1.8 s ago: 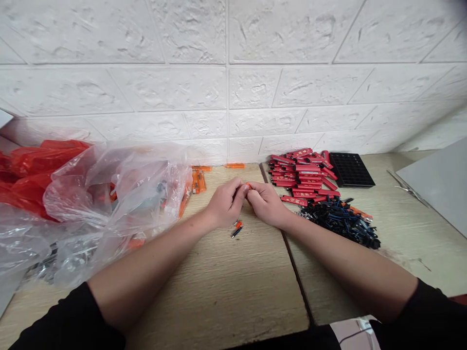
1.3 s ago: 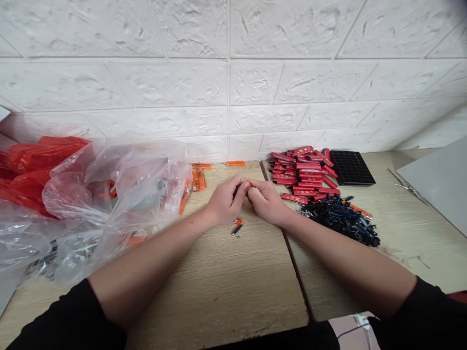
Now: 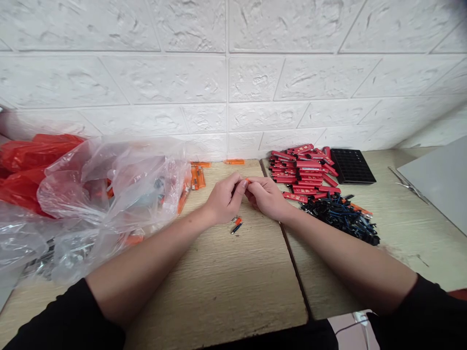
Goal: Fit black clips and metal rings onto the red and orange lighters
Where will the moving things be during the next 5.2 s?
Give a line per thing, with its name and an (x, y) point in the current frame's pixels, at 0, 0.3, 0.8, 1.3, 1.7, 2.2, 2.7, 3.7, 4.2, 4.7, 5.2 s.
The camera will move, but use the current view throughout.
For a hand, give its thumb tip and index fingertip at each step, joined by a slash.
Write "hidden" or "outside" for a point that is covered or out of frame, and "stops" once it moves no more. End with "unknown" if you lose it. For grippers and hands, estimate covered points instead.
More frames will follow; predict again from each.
left hand: (247, 182)/(242, 193) (247, 181)/(242, 193) (246, 176)/(239, 180) (252, 178)/(248, 181) (250, 176)/(244, 185) (252, 177)/(241, 193) (252, 178)/(240, 193) (252, 178)/(242, 189) stops
right hand: (246, 185)/(252, 196) (245, 186)/(250, 196) (240, 185)/(244, 188) (246, 189)/(244, 193) (246, 186)/(239, 196) (248, 184)/(250, 197) (249, 184)/(253, 197) (247, 183)/(253, 197) (247, 183)/(256, 198) (246, 183)/(255, 198) (244, 184)/(248, 197)

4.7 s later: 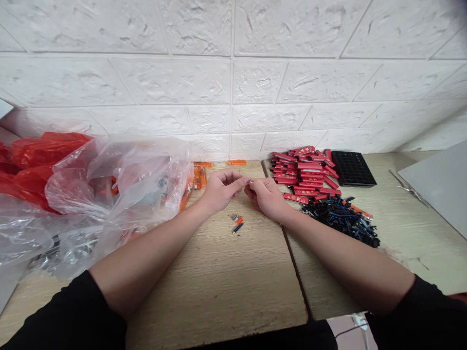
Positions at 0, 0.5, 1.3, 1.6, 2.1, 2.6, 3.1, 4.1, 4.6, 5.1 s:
right hand: (248, 183)/(256, 198) (246, 184)/(249, 197) (246, 182)/(246, 197) (246, 183)/(247, 197) (247, 183)/(248, 197) (246, 184)/(248, 197) (245, 182)/(246, 196) (244, 178)/(246, 183) (247, 184)/(248, 194) (248, 185)/(251, 195)

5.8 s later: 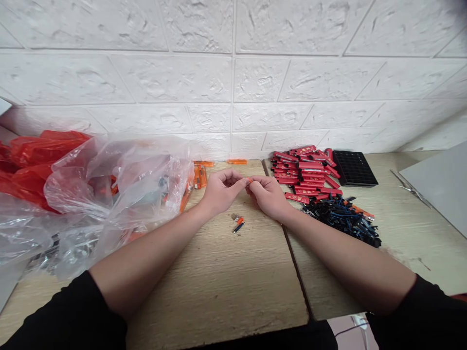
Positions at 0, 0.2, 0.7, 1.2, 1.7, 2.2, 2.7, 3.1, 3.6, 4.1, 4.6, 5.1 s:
small silver metal lighter hood: hidden hidden hidden (245, 181) (240, 182) (239, 180) (244, 187) (244, 200) (245, 215) stops
left hand: (251, 180)/(246, 185) (251, 180)/(246, 187) (250, 180)/(244, 186) (248, 179)/(240, 185) (242, 177)/(236, 184) (239, 177)/(238, 183) (245, 186)/(242, 192) (245, 213)/(240, 214) (249, 192)/(240, 198) (249, 183)/(245, 186) stops
right hand: (249, 185)/(253, 195) (249, 185)/(254, 196) (247, 185)/(253, 196) (243, 186)/(246, 189) (244, 185)/(247, 185) (250, 176)/(252, 184) (250, 178)/(253, 186) stops

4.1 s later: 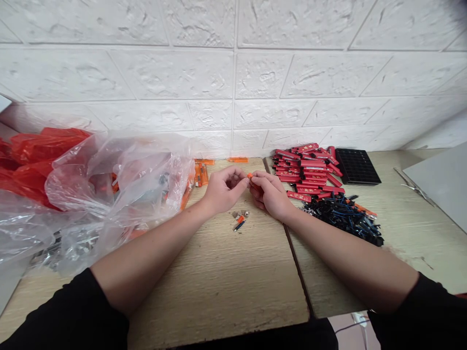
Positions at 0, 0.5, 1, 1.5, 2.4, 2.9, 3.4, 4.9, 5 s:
translucent orange lighter body: (252, 178) (252, 178) (252, 178) (252, 178) (250, 179) (254, 173) (257, 170) (251, 168) (252, 171)
left hand: (250, 181)/(246, 184) (249, 182)/(245, 184) (250, 183)/(247, 185) (251, 185)/(249, 185) (252, 177)/(245, 175) (244, 169)/(242, 173) (247, 170)/(249, 176) (247, 170)/(246, 178) (251, 171)/(246, 180)
right hand: (249, 179)/(254, 187) (249, 179)/(253, 187) (248, 178)/(254, 187) (249, 179)/(255, 187) (246, 184)/(244, 185) (251, 175)/(257, 171) (259, 170)/(259, 161) (254, 180)/(258, 165) (253, 180)/(253, 165)

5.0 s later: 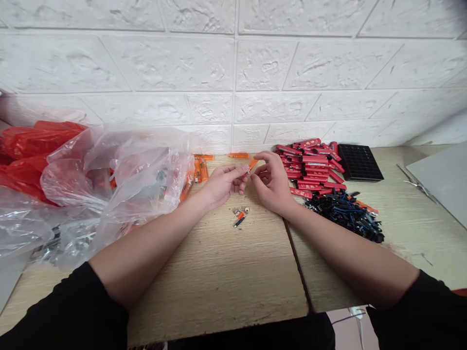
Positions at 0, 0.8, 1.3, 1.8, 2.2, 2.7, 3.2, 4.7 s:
translucent orange lighter body: (252, 166) (252, 178) (253, 179) (253, 175) (253, 175) (262, 168) (259, 171) (255, 176)
small orange lighter button: hidden (251, 176) (251, 179) (263, 213) (263, 213) (263, 217) hidden (242, 219)
left hand: (251, 166)/(246, 176) (249, 178)/(247, 178) (251, 182)/(248, 178) (256, 181)/(250, 175) (252, 180)/(246, 176) (262, 220)/(262, 224) (247, 220)/(242, 220) (250, 175)/(245, 177)
right hand: (253, 176)/(253, 161) (252, 183)/(249, 190) (253, 180)/(245, 184) (255, 180)/(249, 185) (254, 180)/(253, 186) (258, 175)/(254, 176) (257, 179)/(252, 181) (253, 183)/(256, 190)

